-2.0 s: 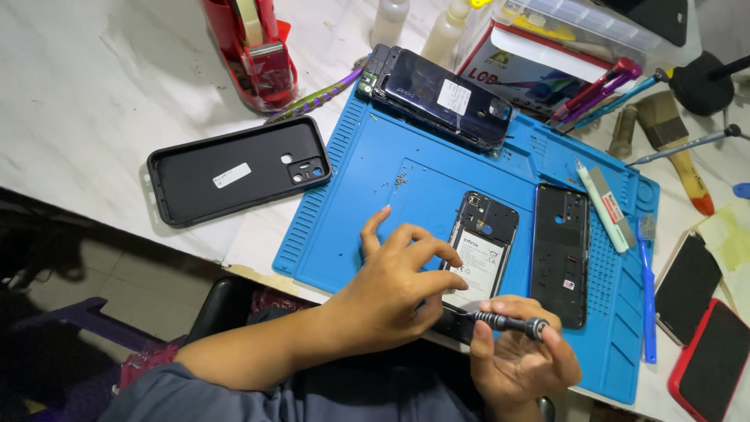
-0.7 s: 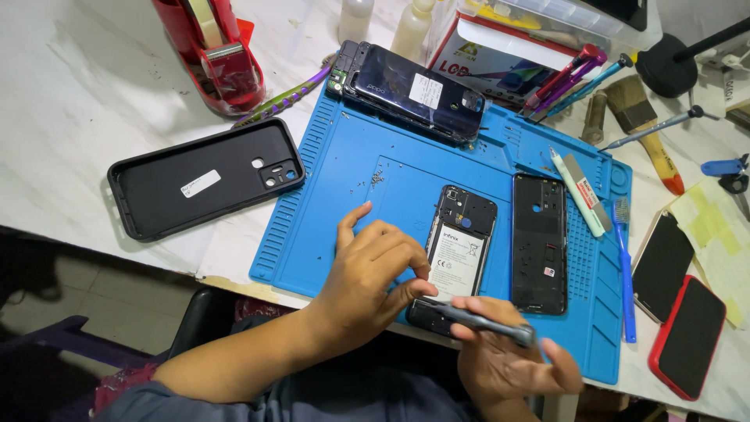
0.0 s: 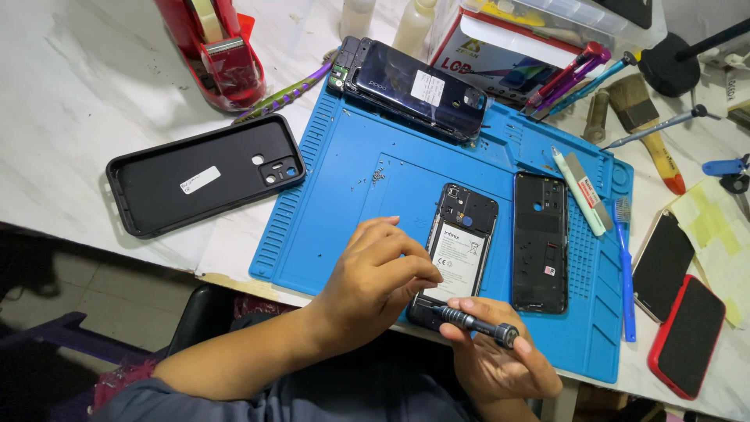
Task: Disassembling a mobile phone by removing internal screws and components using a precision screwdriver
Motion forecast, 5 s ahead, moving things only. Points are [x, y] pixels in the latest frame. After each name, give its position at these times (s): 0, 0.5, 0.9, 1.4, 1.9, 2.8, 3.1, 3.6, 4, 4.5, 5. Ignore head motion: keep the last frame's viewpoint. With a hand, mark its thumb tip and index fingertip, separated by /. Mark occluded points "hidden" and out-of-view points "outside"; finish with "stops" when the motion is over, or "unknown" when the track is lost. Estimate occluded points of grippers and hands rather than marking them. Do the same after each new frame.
gray precision screwdriver with ribbed grip: [473, 322] [466, 322] [464, 319] [462, 323] [465, 321] [468, 323] [470, 322] [468, 330] [472, 332] [484, 317] [494, 304]
left hand: [432, 275]/[433, 280] [431, 274]/[436, 265] [428, 273]/[435, 264] [427, 273]/[436, 265] [428, 274]/[436, 268] [429, 273]/[436, 270] [431, 273]/[439, 268] [432, 280]/[440, 278] [440, 285]/[445, 282] [420, 280]/[440, 272] [431, 304]/[448, 282]
right hand: [447, 328]/[519, 353] [438, 328]/[508, 352] [441, 319]/[506, 343] [442, 337]/[499, 346] [457, 328]/[503, 344] [453, 336]/[511, 342] [463, 344]/[514, 337] [442, 332]/[505, 343] [427, 328]/[503, 342] [438, 310]/[472, 279] [467, 318]/[542, 292]

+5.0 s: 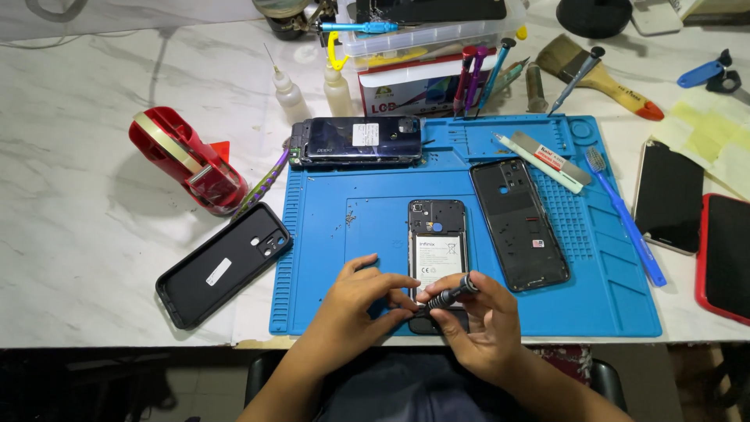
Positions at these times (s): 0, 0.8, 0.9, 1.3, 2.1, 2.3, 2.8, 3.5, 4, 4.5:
gray precision screwdriver with ribbed grip: [448, 295] [480, 294] [486, 302] [473, 313] [466, 314] [461, 315] [459, 311] [466, 327] [470, 343] [486, 345]
left hand: [413, 313]/[416, 289] [395, 295]/[408, 277] [403, 293]/[410, 281] [403, 291]/[412, 280] [398, 288]/[409, 276] [399, 288]/[410, 278] [402, 289]/[413, 281] [415, 304]/[418, 300] [472, 245]/[466, 249] [509, 233]/[538, 228]
right hand: [437, 315]/[474, 272] [465, 311]/[515, 278] [470, 318]/[516, 289] [454, 324]/[499, 303] [446, 323]/[490, 312] [441, 327]/[479, 313] [462, 331]/[481, 304] [449, 334]/[479, 324] [437, 357]/[479, 341] [435, 345]/[477, 351]

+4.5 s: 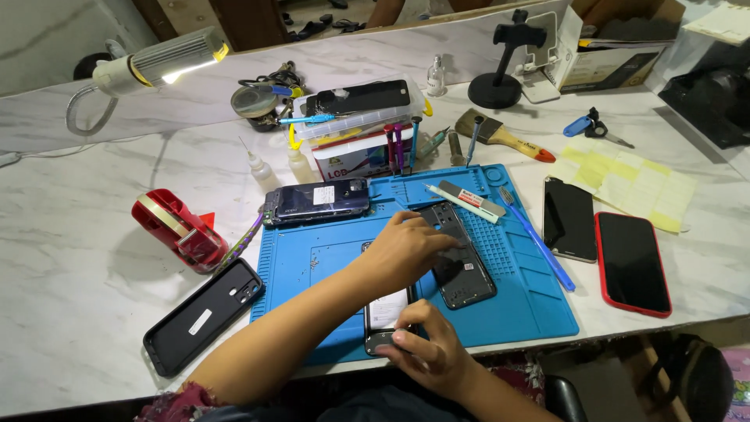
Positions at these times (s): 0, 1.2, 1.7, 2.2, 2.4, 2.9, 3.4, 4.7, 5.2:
gray precision screwdriver with ribbed grip: [412, 336] [398, 321] [413, 306] [422, 305] [425, 306] [422, 304] [417, 307] [424, 311] [406, 316]
left hand: [435, 254]/[456, 247] [384, 321]/[385, 317] [390, 329]/[388, 320] [392, 330]/[387, 329] [395, 330]/[386, 333] [381, 317]/[388, 329] [388, 329]/[384, 326] [380, 310]/[375, 316] [376, 308]/[377, 314]
right hand: [379, 349]/[396, 334] [387, 340]/[402, 308] [404, 325]/[429, 286] [413, 320]/[434, 287] [416, 321]/[431, 294] [408, 320]/[422, 289] [404, 322]/[418, 293] [392, 328]/[434, 297] [396, 348]/[403, 310]

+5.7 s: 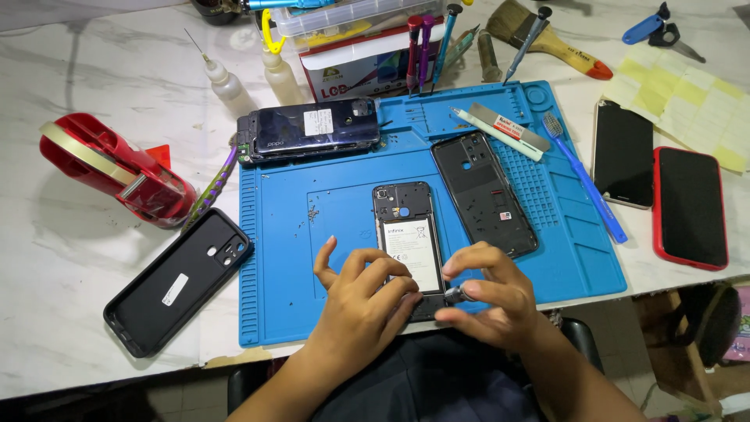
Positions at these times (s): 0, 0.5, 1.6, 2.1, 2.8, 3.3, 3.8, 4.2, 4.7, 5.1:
gray precision screwdriver with ribbed grip: [457, 294] [459, 279] [465, 281] [466, 273] [463, 277] [460, 272] [467, 267] [474, 276] [463, 289] [459, 290]
right hand: [440, 319]/[467, 288] [456, 292]/[465, 263] [445, 304]/[479, 261] [471, 282]/[482, 248] [448, 308]/[474, 257] [467, 284]/[478, 246] [451, 283]/[477, 249] [457, 293]/[500, 261] [446, 305]/[501, 281] [443, 307]/[495, 287]

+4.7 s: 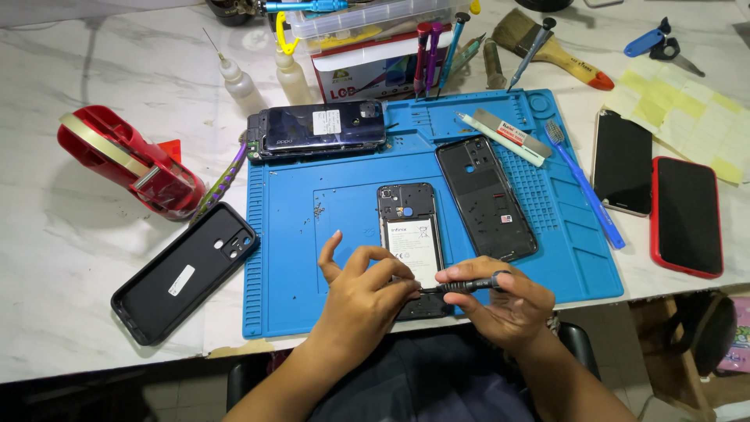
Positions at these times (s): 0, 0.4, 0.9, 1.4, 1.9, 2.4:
gray precision screwdriver with ribbed grip: [465, 286] [462, 287] [563, 258] [541, 261] [473, 307] [445, 306]
left hand: [419, 283]/[414, 291] [416, 279]/[416, 290] [433, 237]/[436, 273] [452, 191]/[462, 192] [416, 290]/[436, 255] [412, 286]/[433, 258]
right hand: [448, 302]/[503, 278] [445, 304]/[497, 284] [545, 257]/[633, 260] [520, 268]/[622, 255] [449, 320]/[509, 319] [426, 320]/[469, 307]

